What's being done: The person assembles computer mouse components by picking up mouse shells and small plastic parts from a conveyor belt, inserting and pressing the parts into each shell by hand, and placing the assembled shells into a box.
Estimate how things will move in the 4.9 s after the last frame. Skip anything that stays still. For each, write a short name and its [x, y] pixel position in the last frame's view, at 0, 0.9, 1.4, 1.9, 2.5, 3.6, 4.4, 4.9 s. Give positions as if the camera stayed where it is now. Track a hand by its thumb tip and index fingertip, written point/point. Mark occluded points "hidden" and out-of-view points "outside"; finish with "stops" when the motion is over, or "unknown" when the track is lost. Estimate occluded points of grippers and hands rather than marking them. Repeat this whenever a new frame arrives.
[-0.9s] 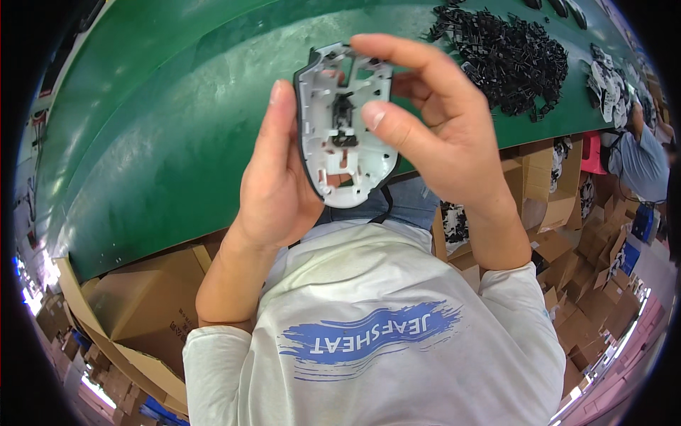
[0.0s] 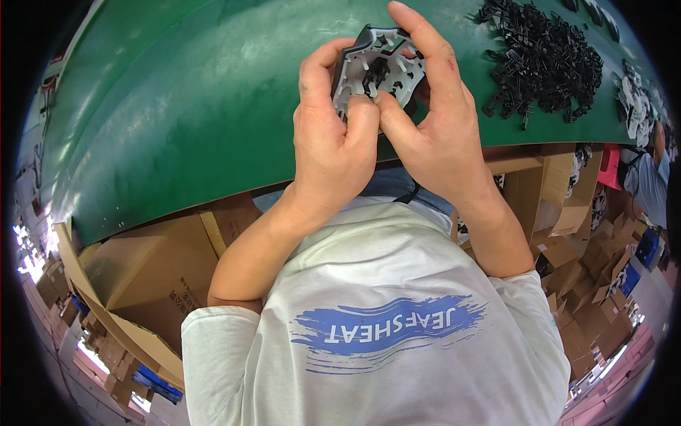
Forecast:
white and black mouse shell: [378, 77] [131, 252] [167, 369] hidden hidden hidden hidden hidden
white and black mouse shell: hidden outside outside outside outside [328, 25] [346, 53] [350, 59]
small black plastic insert: hidden hidden hidden hidden [435, 99] [373, 45] [355, 72] [348, 67]
left hand: [358, 96]/[349, 45] [107, 294]/[104, 232] [156, 374]/[162, 369] [61, 313]/[56, 307] outside [278, 67]/[345, 37] [332, 125]/[317, 27] [342, 133]/[320, 28]
right hand: [395, 94]/[401, 10] [494, 2]/outside outside [484, 35]/[477, 24] [448, 102]/[450, 92] [403, 57]/[399, 33] [400, 92]/[392, 79] [401, 92]/[388, 74]

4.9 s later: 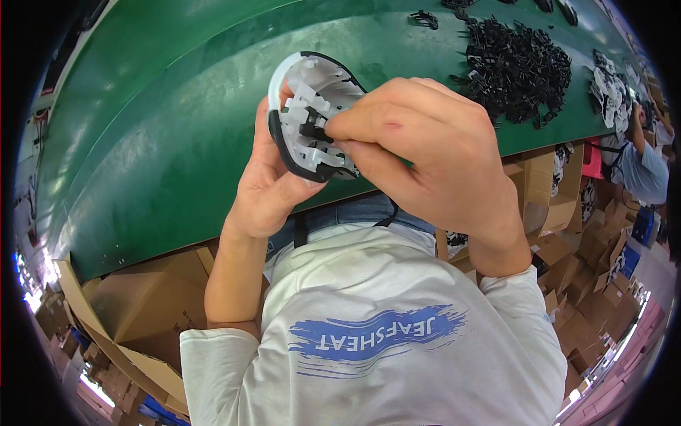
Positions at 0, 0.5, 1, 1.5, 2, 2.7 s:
white and black mouse shell: [316, 117] [313, 126] [328, 133] [352, 149] [383, 154] [353, 143]
small black plastic insert: [315, 125] [317, 134] [336, 137] [351, 146] [383, 153] [353, 132]
left hand: [316, 180]/[291, 80] [331, 187]/[295, 92] [353, 191]/[312, 94] [373, 198]/[314, 102] [362, 175]/[357, 119] [349, 157]/[343, 118]
right hand: [363, 140]/[348, 129] [367, 148]/[350, 136] [371, 150]/[372, 136] [403, 114]/[392, 68] [374, 113]/[351, 91] [352, 154]/[365, 79]

